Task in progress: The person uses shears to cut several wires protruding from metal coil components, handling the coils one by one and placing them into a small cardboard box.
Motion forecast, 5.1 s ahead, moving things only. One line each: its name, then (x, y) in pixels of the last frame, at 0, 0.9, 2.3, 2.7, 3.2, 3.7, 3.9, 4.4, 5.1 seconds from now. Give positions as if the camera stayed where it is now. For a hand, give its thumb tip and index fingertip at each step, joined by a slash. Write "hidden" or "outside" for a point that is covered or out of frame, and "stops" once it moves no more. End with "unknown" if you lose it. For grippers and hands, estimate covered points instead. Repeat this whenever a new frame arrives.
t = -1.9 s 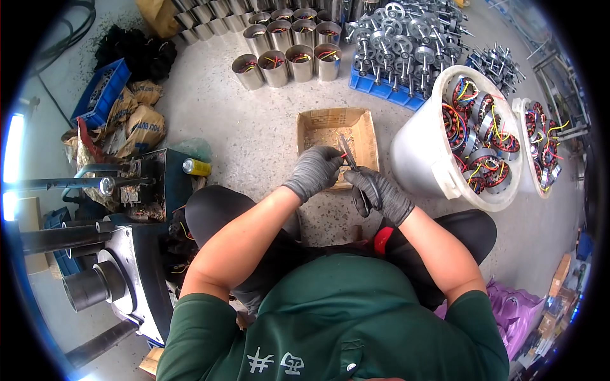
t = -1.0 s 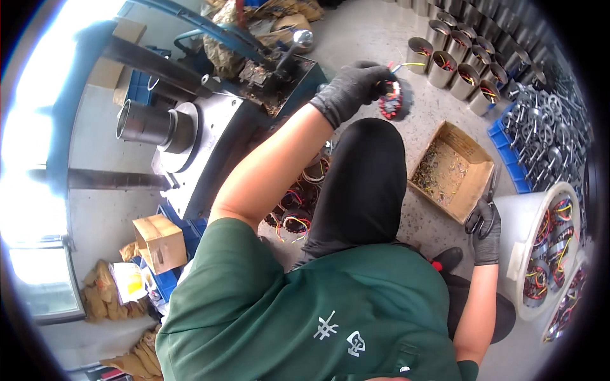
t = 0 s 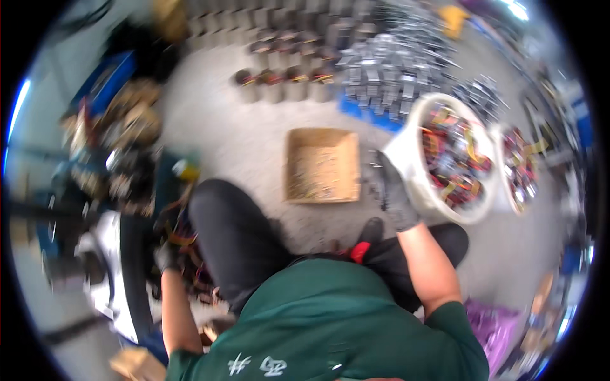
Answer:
black-handled metal shears: (378, 176) (452, 174) (389, 163) (372, 153) (397, 155) (393, 158) (382, 167) (363, 178) (356, 179)
metal stator coil with colored wires: hidden (458, 176) (369, 177) (359, 170) (372, 159) (369, 172) (358, 178) (313, 177) (308, 178)
left hand: (175, 237)/(170, 235) (316, 130)/(317, 133) (352, 202)/(363, 189) (348, 195)/(337, 191) (352, 166)/(344, 177) (346, 174)/(346, 175) (350, 158)/(352, 163) (330, 156)/(331, 159) (318, 151)/(321, 154)
right hand: (370, 165)/(371, 158) (459, 183)/(457, 174) (373, 168)/(382, 154) (358, 160)/(372, 153) (377, 155)/(388, 144) (378, 158)/(371, 158) (367, 162)/(357, 164) (357, 181)/(356, 176) (351, 181)/(349, 190)

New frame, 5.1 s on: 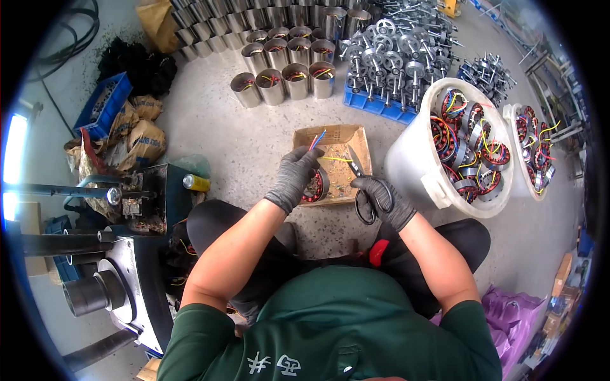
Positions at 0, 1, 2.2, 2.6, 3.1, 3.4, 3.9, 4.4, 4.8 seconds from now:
black-handled metal shears: (362, 178) (350, 177) (349, 181) (366, 172) (396, 155) (397, 149) (440, 133) (470, 122) (448, 90)
metal stator coil with colored wires: (313, 184) (315, 183) (314, 189) (287, 163) (189, 233) (198, 272) hidden hidden hidden
left hand: (319, 155)/(323, 156) (328, 167)/(329, 169) (329, 176)/(325, 174) (270, 130)/(275, 135) (186, 206)/(189, 207) (180, 246)/(182, 247) (187, 234)/(178, 231) (233, 127)/(227, 102) (326, 148)/(329, 137)
right hand: (358, 181)/(356, 191) (342, 176)/(342, 189) (343, 182)/(341, 197) (362, 175)/(359, 183) (391, 152)/(380, 153) (396, 151)/(385, 148) (406, 154)/(397, 149) (459, 133)/(467, 124) (446, 97)/(447, 97)

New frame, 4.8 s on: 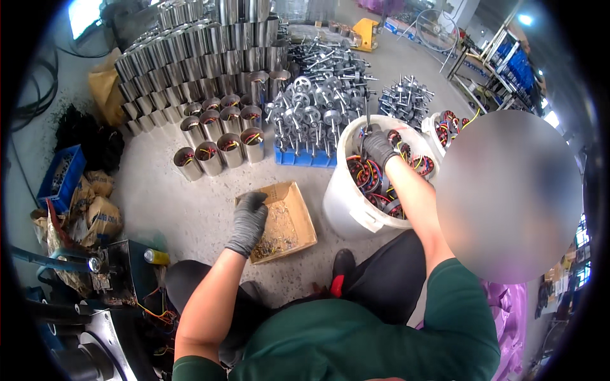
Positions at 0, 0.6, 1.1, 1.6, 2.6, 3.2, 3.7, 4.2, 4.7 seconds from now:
black-handled metal shears: (368, 126) (387, 129) (327, 188) (317, 208) (329, 194) (335, 190) (329, 192) (312, 212) (291, 200)
metal stator coil with colored wires: (366, 139) (363, 145) (286, 215) (297, 225) (299, 205) (302, 199) (298, 200) (295, 215) (285, 217)
left hand: (265, 206)/(266, 196) (293, 212)/(283, 184) (279, 225)/(274, 199) (289, 221)/(278, 212) (268, 212)/(271, 204) (271, 202)/(275, 208) (283, 210)/(278, 206) (286, 234)/(292, 216) (276, 238)/(272, 236)
right hand: (367, 133)/(368, 132) (362, 131)/(367, 130) (310, 200)/(323, 182) (299, 218)/(309, 207) (310, 198)/(318, 193) (317, 191)/(318, 190) (315, 188)/(300, 191) (293, 214)/(296, 207) (285, 212)/(297, 205)

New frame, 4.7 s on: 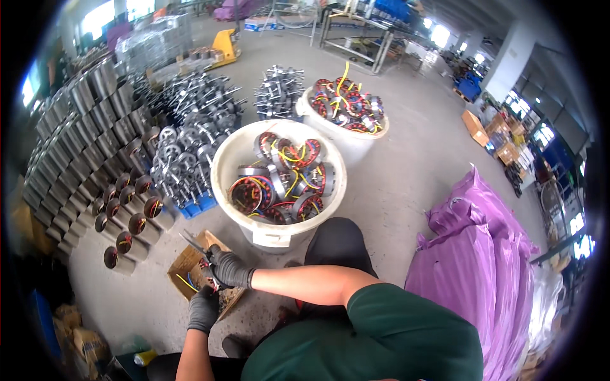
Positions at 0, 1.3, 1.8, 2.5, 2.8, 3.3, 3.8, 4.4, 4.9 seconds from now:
black-handled metal shears: (207, 255) (216, 255) (239, 276) (221, 271) (219, 271) (222, 279) (218, 281) (224, 285) (222, 277)
metal stator coil with colored wires: (213, 271) (206, 268) (218, 294) (200, 308) stops
left hand: (218, 294)/(214, 293) (180, 280)/(182, 277) (188, 280)/(193, 275) (191, 282)/(194, 282) (191, 282)/(196, 283) (185, 280)/(190, 281) (194, 285)/(195, 285) (198, 284)/(199, 284) (200, 287)/(201, 286)
right hand: (208, 269)/(214, 256) (206, 259)/(210, 253) (223, 278)/(227, 285) (217, 281)/(219, 277) (213, 279)/(219, 279) (222, 284)/(229, 289) (214, 286)/(225, 292) (226, 290)/(232, 295) (218, 289)/(216, 283)

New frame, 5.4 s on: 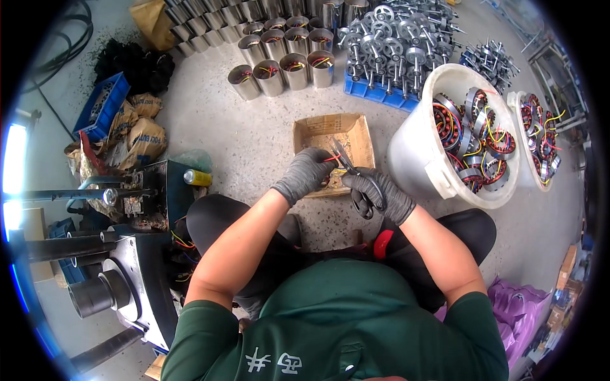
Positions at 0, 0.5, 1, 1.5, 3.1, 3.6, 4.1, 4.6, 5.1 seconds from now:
black-handled metal shears: (354, 172) (366, 166) (372, 156) (373, 155) (500, 136) (505, 118) (413, 135) (395, 146) (411, 135)
metal stator coil with colored wires: (315, 177) (286, 166) (189, 225) (196, 268) hidden hidden hidden hidden hidden
metal stator coil with colored wires: (500, 143) (500, 143) hidden hidden (498, 146) (455, 139) (368, 145) (368, 149) (382, 134)
left hand: (334, 163)/(332, 164) (283, 125)/(287, 129) (192, 200)/(193, 202) (183, 266)/(183, 265) (338, 131)/(335, 127) (367, 144)/(370, 130) (357, 152)/(354, 140) (371, 183)/(364, 148) (340, 148)/(341, 147)
right hand: (347, 178)/(347, 188) (360, 167)/(356, 168) (366, 159)/(364, 164) (369, 158)/(367, 162) (492, 151)/(497, 136) (486, 128)/(482, 108) (394, 143)/(387, 134) (383, 152)/(374, 148) (395, 137)/(390, 130)

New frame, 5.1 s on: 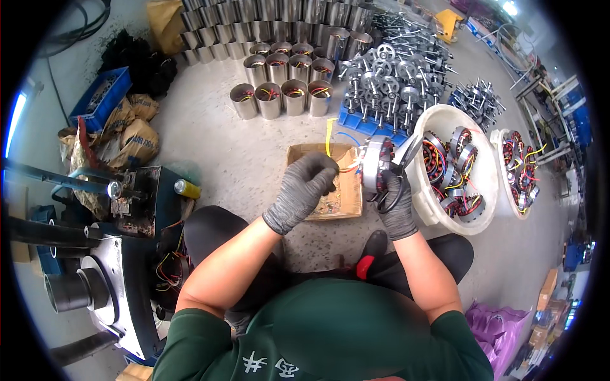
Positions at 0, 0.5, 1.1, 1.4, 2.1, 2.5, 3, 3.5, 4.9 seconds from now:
black-handled metal shears: (399, 168) (378, 183) (359, 204) (353, 203) (351, 193) (348, 205) (342, 207) (345, 201) (362, 191)
metal stator coil with colored wires: (376, 165) (368, 174) (313, 203) (306, 187) (317, 197) (310, 193) (312, 193) (311, 203) (166, 273)
left hand: (338, 175)/(338, 174) (331, 156)/(337, 157) (336, 177)/(336, 180) (313, 167)/(314, 168) (314, 174)/(317, 181) (314, 172)/(320, 171) (320, 170)/(322, 172) (326, 184)/(325, 183) (147, 251)/(150, 253)
right hand: (385, 169)/(381, 162) (375, 178)/(359, 177) (351, 200)/(348, 200) (349, 209)/(342, 198) (349, 199)/(340, 201) (348, 218)/(336, 214) (333, 218)/(330, 207) (335, 210)/(334, 210) (357, 195)/(349, 197)

